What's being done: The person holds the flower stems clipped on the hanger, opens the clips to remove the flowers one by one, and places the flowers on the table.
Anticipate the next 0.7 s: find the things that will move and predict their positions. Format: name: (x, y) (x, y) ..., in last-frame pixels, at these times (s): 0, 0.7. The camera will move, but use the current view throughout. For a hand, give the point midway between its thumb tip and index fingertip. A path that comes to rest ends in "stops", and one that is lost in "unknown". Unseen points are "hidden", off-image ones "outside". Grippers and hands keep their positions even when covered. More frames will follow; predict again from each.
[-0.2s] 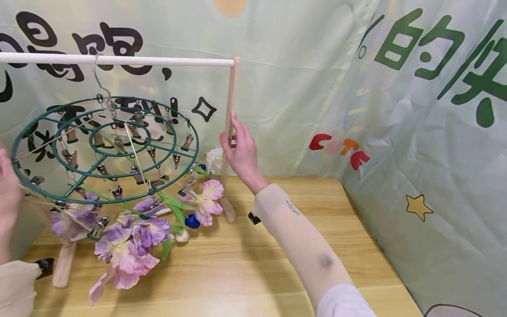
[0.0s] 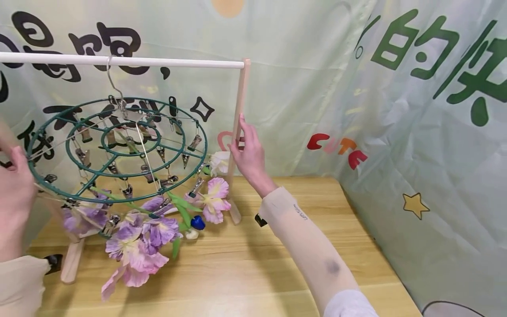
wooden rack with white rail: (119, 61) (159, 63)
green round clip hanger: (121, 146) (160, 143)
purple artificial flower: (81, 218) (123, 206)
pink artificial flower: (137, 262) (167, 254)
left hand: (8, 141) (56, 121)
right hand: (240, 127) (271, 130)

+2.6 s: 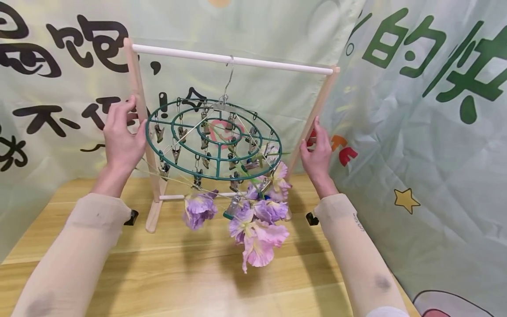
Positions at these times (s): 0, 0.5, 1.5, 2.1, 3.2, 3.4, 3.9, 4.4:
wooden rack with white rail: (234, 61) (232, 59) (222, 60) stops
green round clip hanger: (216, 137) (215, 136) (209, 137) (204, 139) stops
purple artificial flower: (199, 209) (173, 231) (153, 215) (150, 219) (150, 219) (150, 219) (150, 219) (144, 224)
purple artificial flower: hidden (207, 223) (197, 218) (223, 215) stops
pink artificial flower: (261, 240) (256, 225) (242, 232) (228, 238) stops
left hand: (142, 108) (142, 106) (132, 111) (118, 124) (136, 174) (141, 174) (148, 179) (148, 189)
right hand: (314, 127) (315, 127) (311, 131) (306, 140) (244, 172) (221, 189) (165, 223) (150, 212)

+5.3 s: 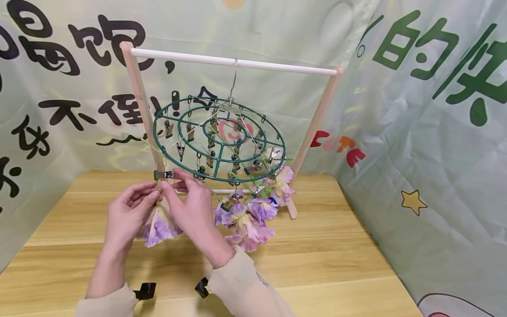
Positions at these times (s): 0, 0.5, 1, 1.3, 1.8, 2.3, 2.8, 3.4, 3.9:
purple artificial flower: (158, 225) (155, 225) (158, 225) (158, 224) (159, 224) (158, 224) (152, 224) (146, 227) (136, 233)
left hand: (160, 190) (156, 191) (157, 191) (158, 190) (157, 191) (156, 192) (150, 194) (142, 195) (131, 200)

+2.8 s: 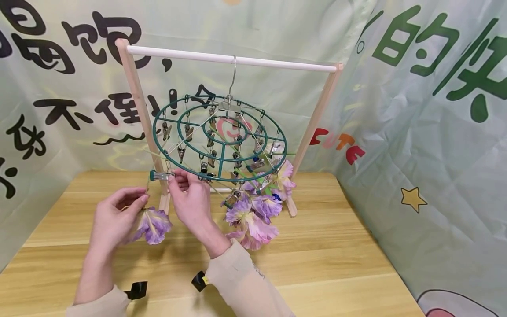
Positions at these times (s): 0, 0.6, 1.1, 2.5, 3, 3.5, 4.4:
purple artificial flower: (151, 225) (145, 227) (137, 234) (111, 259) (113, 265) (109, 271) (90, 274)
left hand: (149, 194) (141, 195) (130, 200) (121, 225) (124, 234) (122, 240) (155, 208)
right hand: (172, 175) (170, 176) (167, 176) (180, 211) (204, 206) (206, 195) (205, 195)

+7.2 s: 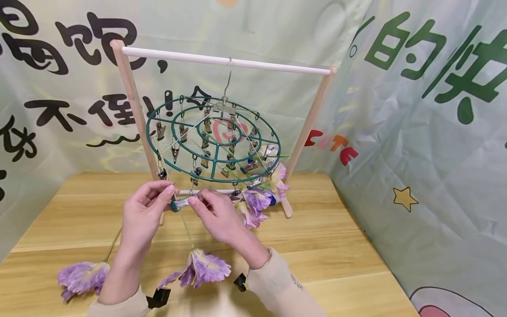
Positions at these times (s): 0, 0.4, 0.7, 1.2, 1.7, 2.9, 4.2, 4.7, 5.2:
purple artificial flower: (201, 266) (203, 265) (200, 265) (199, 262) (194, 262) (180, 264) (137, 267) (134, 268) (125, 270)
left hand: (176, 187) (177, 187) (176, 188) (177, 188) (175, 187) (154, 186) (145, 190) (147, 201) (146, 210)
right hand: (197, 205) (198, 205) (198, 205) (198, 204) (198, 203) (210, 207) (223, 207) stops

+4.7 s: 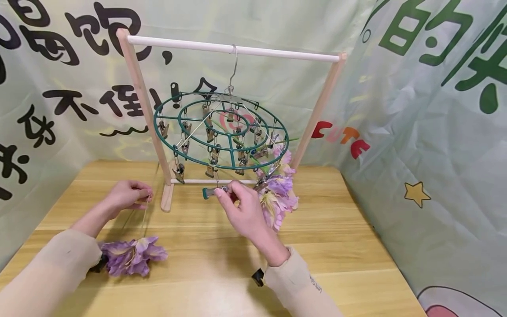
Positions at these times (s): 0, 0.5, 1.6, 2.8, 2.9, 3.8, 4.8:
green round clip hanger: (222, 129) (222, 130) (222, 129) (216, 128) (216, 128) (216, 128) (211, 127)
purple artificial flower: (139, 254) (131, 256) stops
pink artificial flower: (276, 207) (276, 207) (276, 207) (276, 207) (276, 207) (276, 207) (224, 216)
left hand: (154, 191) (153, 200) (151, 209) (149, 173) (148, 174) (219, 193) (214, 184)
right hand: (226, 197) (225, 197) (224, 198) (222, 205) (225, 205) (255, 185) (237, 193)

